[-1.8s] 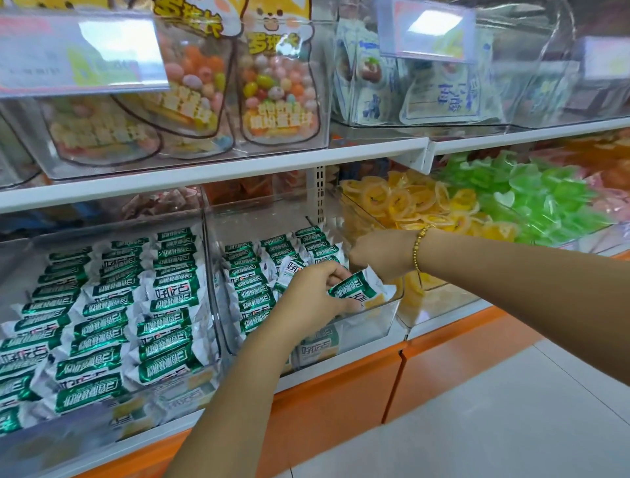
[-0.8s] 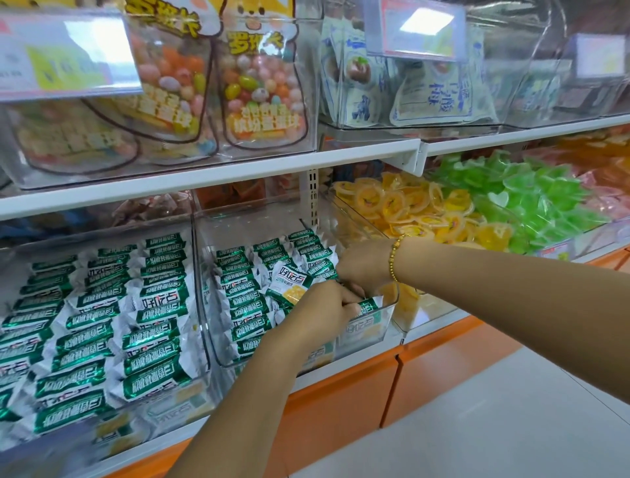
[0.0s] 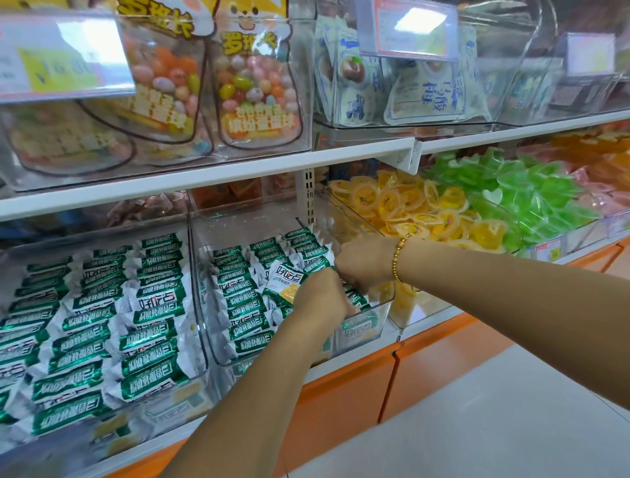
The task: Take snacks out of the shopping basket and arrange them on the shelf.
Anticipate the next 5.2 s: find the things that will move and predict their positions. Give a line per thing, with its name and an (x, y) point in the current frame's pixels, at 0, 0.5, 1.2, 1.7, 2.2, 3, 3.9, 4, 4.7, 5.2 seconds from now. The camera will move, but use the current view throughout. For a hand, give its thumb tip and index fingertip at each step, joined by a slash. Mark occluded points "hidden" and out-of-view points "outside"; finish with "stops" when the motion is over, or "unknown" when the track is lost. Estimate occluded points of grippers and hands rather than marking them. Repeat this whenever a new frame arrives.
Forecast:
small green-white snack packet: (285, 282) (285, 282) (285, 282) (285, 282) (285, 282) (273, 250) (222, 236) stops
left hand: (345, 305)/(336, 302) (330, 313)/(327, 313) (298, 304)/(286, 294) (289, 309)/(283, 318) (297, 326)/(288, 341) (255, 345)/(243, 339) (221, 331)/(194, 337) (177, 347)/(153, 374) outside outside
right hand: (360, 290)/(357, 278) (356, 291)/(358, 290) (311, 258)/(300, 246) (304, 268)/(295, 261) (298, 263)/(304, 257) (273, 264)/(277, 247) (228, 235)/(242, 240) (216, 240)/(238, 250) outside outside

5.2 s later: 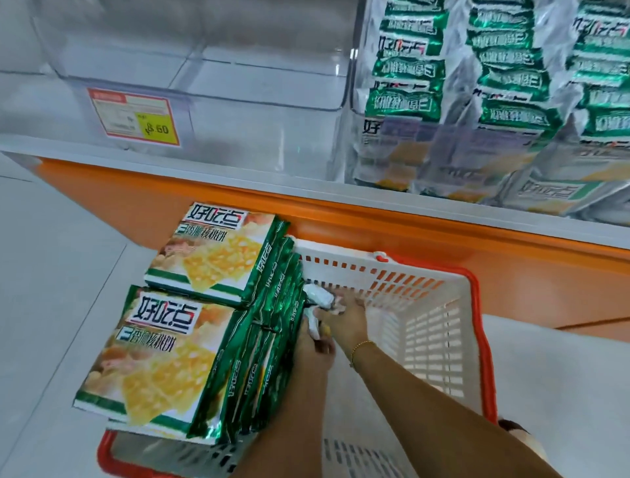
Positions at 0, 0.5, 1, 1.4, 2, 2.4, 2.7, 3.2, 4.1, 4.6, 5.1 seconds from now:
bunch of small green-white snack packets: (317, 309) (349, 318) (383, 317) (430, 322) outside outside outside outside outside stops
bunch of small green-white snack packets: hidden (316, 318) (316, 318) (316, 318) (316, 318) (316, 318) (316, 318) (316, 318) (316, 318) (322, 320) (330, 325)
left hand: (310, 314)/(326, 314) (350, 346)/(355, 340) (359, 318)/(381, 314) (393, 332)/(410, 308) outside outside outside outside (329, 367)/(324, 357) (329, 325)/(312, 335) (338, 344)/(338, 347)
right hand: (316, 312)/(329, 296) (354, 298)/(358, 295) (397, 335)/(401, 300) (463, 342)/(458, 309) outside/(621, 157) outside outside outside (348, 335)/(344, 306) (320, 309)/(329, 311) (332, 310)/(343, 313)

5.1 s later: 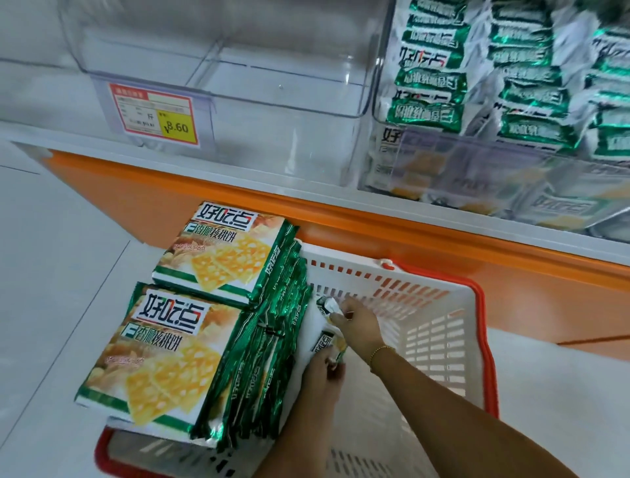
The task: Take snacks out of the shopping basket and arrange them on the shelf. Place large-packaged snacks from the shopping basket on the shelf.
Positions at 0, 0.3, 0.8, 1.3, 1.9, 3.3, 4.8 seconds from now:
bunch of small green-white snack packets: (330, 330) (354, 317) (445, 306) outside outside outside hidden
pair of large green biscuit packs: (222, 251) (222, 251) (222, 251) (222, 251) (222, 251) (236, 247) (233, 341)
left hand: (339, 350)/(340, 354) (349, 342)/(355, 334) (507, 325)/(453, 279) outside outside (216, 226)/(197, 266) (141, 366)/(153, 311)
right hand: (335, 315)/(346, 319) (373, 314)/(383, 319) (528, 387)/(507, 298) outside outside (268, 274)/(298, 265) (251, 382)/(246, 348)

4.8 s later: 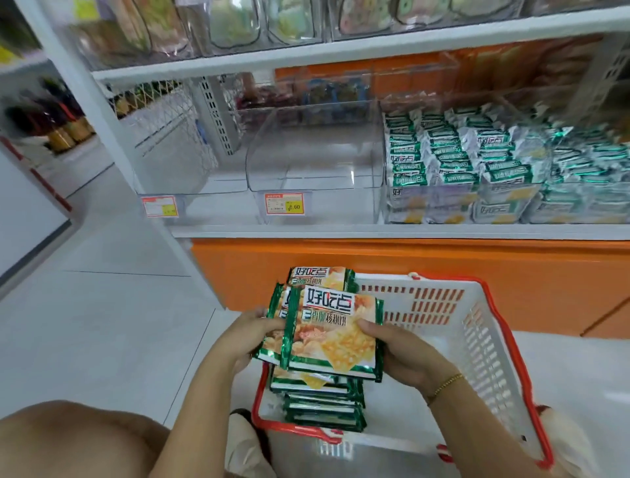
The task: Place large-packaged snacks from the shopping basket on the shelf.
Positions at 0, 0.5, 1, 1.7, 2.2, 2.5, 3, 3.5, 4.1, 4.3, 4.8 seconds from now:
pair of large green biscuit packs: (327, 332) (317, 287) (304, 169) (331, 149) (342, 147) (339, 143) (341, 136) stops
large green biscuit pack: (313, 380) (313, 380) (313, 380) (313, 380) (313, 380) (313, 380) (313, 380) (320, 351) (234, 275) (223, 277) (252, 238)
large green biscuit pack: (321, 278) (321, 278) (321, 278) (321, 278) (321, 278) (321, 278) (321, 278) (321, 278) (309, 290) (313, 285) (301, 239)
left hand: (291, 330)/(276, 319) (312, 305)/(312, 274) (288, 168)/(282, 124) (301, 186)/(308, 182) (301, 184)/(307, 179) (295, 192)/(302, 177) (279, 319)/(272, 322) (310, 346)/(308, 347) (229, 269)/(230, 268) (217, 267)/(214, 270) (264, 230)/(279, 241)
right hand: (354, 323)/(344, 317) (345, 275)/(349, 254) (330, 176)/(280, 100) (335, 158)/(329, 129) (347, 151)/(338, 122) (351, 128)/(340, 114) (327, 277)/(336, 278) (334, 331)/(338, 338) (308, 293)/(325, 296) (314, 283)/(325, 289) (319, 241)/(319, 231)

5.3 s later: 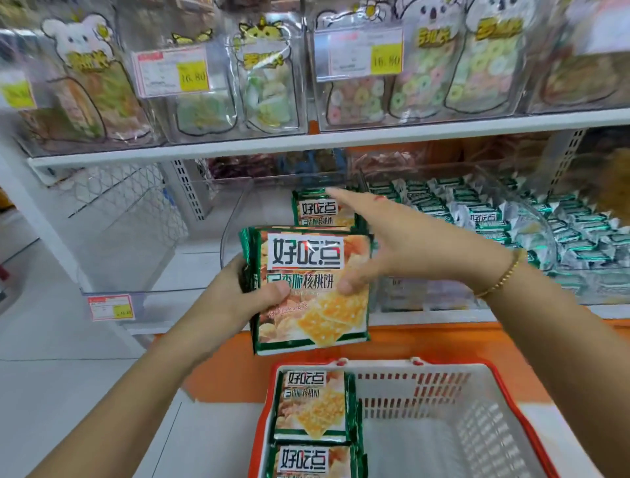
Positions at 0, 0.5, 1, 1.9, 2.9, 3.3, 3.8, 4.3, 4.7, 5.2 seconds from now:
large green biscuit pack: (250, 266) (286, 196) (316, 211) (325, 211) stops
large green biscuit pack: (309, 290) (295, 226) (326, 244) (326, 234) stops
large green biscuit pack: (313, 404) (313, 404) (313, 404) (313, 404) (292, 408) (238, 372) (270, 371) (264, 364) (245, 353) (294, 230)
large green biscuit pack: hidden hidden hidden hidden hidden (311, 402) (320, 408) (295, 418) (302, 363) (280, 180)
left hand: (287, 291)/(280, 257) (289, 249)/(249, 190) (276, 279)/(282, 267) (273, 395)/(266, 408) (290, 422)/(285, 414) (233, 380)/(238, 376) (248, 361)/(258, 365) (236, 393)/(253, 360) (218, 408)/(247, 365) (289, 255)/(265, 210)
right hand: (333, 295)/(320, 184) (307, 230)/(285, 168) (330, 246)/(313, 200) (308, 342)/(323, 353) (339, 364)/(335, 385) (326, 405)/(340, 404) (324, 386)/(323, 384) (308, 385)/(296, 377) (305, 329)/(295, 329) (324, 241)/(294, 156)

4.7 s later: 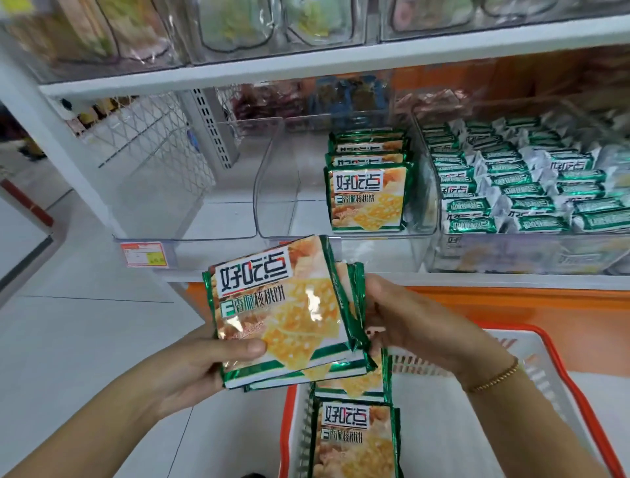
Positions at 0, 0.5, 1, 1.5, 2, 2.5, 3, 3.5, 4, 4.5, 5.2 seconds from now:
large green biscuit pack: (282, 309) (338, 172) (365, 197) (365, 222) (376, 232) stops
large green biscuit pack: (345, 325) (325, 106) (361, 147) (352, 188) (384, 188) stops
large green biscuit pack: (354, 442) (354, 442) (354, 442) (354, 442) (354, 442) (354, 442) (380, 440) (407, 373) (391, 366) (379, 345) (203, 192)
large green biscuit pack: (356, 382) (356, 382) (356, 382) (356, 382) (356, 382) (356, 382) (356, 382) (405, 394) (422, 363) (557, 410) (158, 133)
left hand: (261, 370)/(285, 323) (336, 205)/(307, 150) (358, 229)/(347, 168) (341, 210)/(340, 219) (340, 187)/(337, 182) (335, 406)/(324, 411) (347, 411)/(337, 408) (338, 346)/(341, 362) (380, 359)/(345, 344) (370, 373)/(342, 302) (182, 232)/(130, 169)
right hand: (355, 290)/(335, 288) (381, 189)/(348, 77) (381, 209)/(347, 137) (385, 218)/(359, 170) (384, 235)/(409, 256) (384, 419)/(415, 438) (399, 444)/(402, 425) (428, 368)/(426, 353) (408, 354)/(396, 353) (416, 367)/(420, 260) (227, 212)/(207, 105)

